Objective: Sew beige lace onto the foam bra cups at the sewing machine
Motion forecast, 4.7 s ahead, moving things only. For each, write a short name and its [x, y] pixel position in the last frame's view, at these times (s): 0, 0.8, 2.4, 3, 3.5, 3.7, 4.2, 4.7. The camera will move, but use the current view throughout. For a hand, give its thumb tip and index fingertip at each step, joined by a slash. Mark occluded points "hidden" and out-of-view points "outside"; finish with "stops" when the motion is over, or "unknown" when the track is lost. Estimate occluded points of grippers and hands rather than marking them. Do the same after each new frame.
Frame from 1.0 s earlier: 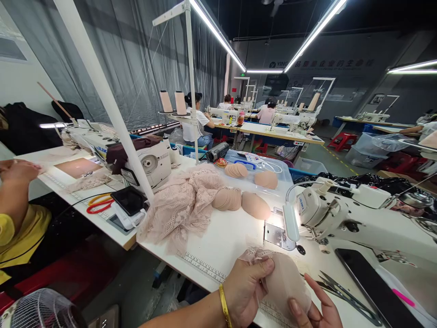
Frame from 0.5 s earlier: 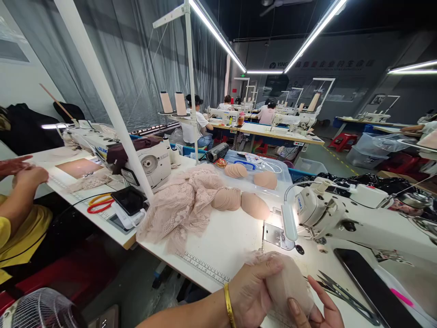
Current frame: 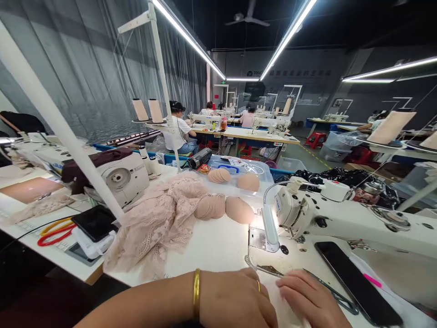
foam bra cup with beige lace: [281, 302] [279, 281] [272, 266] [272, 260] [270, 257] [269, 250] [267, 247] [273, 251]
left hand: outside [260, 283]/[263, 283] [251, 255]/[250, 253] [252, 250]/[252, 248] [251, 252]/[253, 251] [256, 253]/[254, 245] [255, 268]/[253, 250] unknown

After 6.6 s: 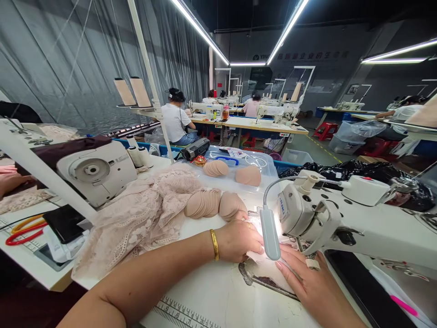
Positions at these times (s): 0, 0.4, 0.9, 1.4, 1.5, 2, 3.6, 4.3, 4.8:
foam bra cup with beige lace: [266, 257] [268, 254] [270, 256] [266, 250] [265, 249] [266, 246] [255, 219] stops
beige lace piece: hidden hidden hidden hidden hidden hidden hidden [168, 223] outside
left hand: [246, 250]/[248, 254] [246, 249]/[250, 253] [247, 252]/[252, 255] [247, 253]/[251, 254] [249, 253]/[254, 254] [253, 256]/[252, 256] [232, 302]/[221, 293] [166, 219]/[169, 224] outside/[223, 284]
right hand: [281, 267]/[271, 247] [291, 261]/[287, 257] [291, 261]/[285, 253] [292, 265]/[288, 259] stops

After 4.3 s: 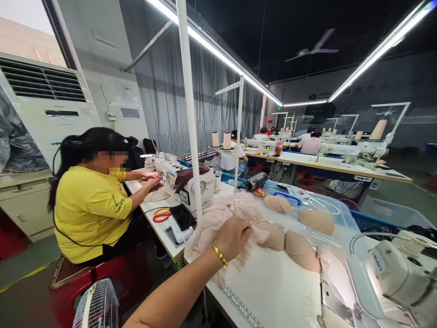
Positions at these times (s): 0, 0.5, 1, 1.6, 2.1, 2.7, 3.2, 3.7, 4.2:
beige lace piece: [251, 233] outside outside outside outside [324, 307] [342, 314] [344, 313] [344, 317]
left hand: [251, 230]/[251, 235] [321, 326]/[310, 304] [304, 292]/[291, 271] [276, 231]/[278, 232] outside/[345, 317] [318, 324]/[308, 302] [339, 318]/[327, 311] [346, 326]/[333, 313] [349, 327]/[340, 320]

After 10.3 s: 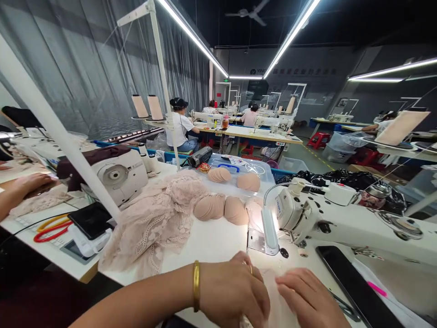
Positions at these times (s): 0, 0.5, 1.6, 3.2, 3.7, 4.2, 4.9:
beige lace piece: [273, 301] [275, 284] [274, 276] [275, 261] [276, 259] [267, 261] [274, 263]
left hand: outside [257, 286]/[252, 279] [256, 274]/[249, 264] [254, 245]/[253, 253] unknown
right hand: [278, 286]/[272, 289] [285, 264]/[270, 256] [288, 263]/[271, 251] [290, 265]/[277, 256] [289, 255]/[281, 249] [277, 267]/[267, 251] [286, 265]/[270, 247]

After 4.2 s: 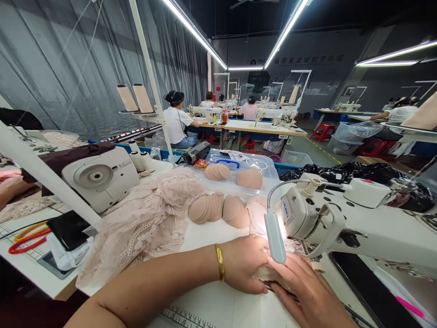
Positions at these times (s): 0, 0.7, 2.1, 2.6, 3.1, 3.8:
beige lace piece: [272, 272] [280, 273] [280, 268] [280, 266] [276, 256] [266, 241]
left hand: [264, 294]/[273, 274] [256, 263]/[256, 268] [257, 259]/[260, 261] [266, 280]/[262, 284] [259, 256]/[258, 259] [258, 206]/[262, 205]
right hand: [284, 278]/[271, 260] [294, 273]/[274, 253] [299, 265]/[293, 257] [297, 282]/[289, 289] [291, 270]/[275, 262] [287, 268]/[278, 263]

